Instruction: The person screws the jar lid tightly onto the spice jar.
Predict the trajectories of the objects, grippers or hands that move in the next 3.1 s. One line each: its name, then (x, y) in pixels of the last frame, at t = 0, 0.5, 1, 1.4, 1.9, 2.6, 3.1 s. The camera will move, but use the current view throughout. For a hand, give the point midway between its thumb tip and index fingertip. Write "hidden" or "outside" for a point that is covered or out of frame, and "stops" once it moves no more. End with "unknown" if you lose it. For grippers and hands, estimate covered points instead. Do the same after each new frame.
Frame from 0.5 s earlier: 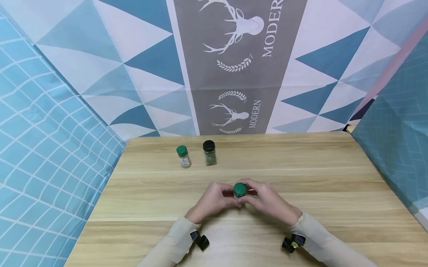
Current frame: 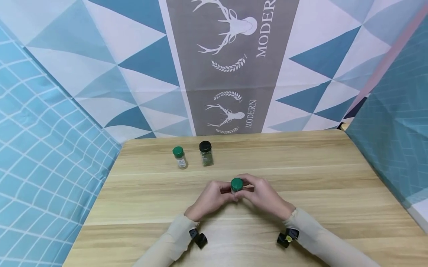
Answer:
spice jar with green lid: (237, 187) (233, 178) (231, 172) (232, 166) (231, 158) (231, 151) (230, 146)
left hand: (237, 197) (233, 187) (230, 180) (232, 175) (230, 165) (230, 156) (228, 149)
right hand: (230, 190) (228, 179) (226, 173) (226, 167) (226, 159) (227, 152) (226, 146)

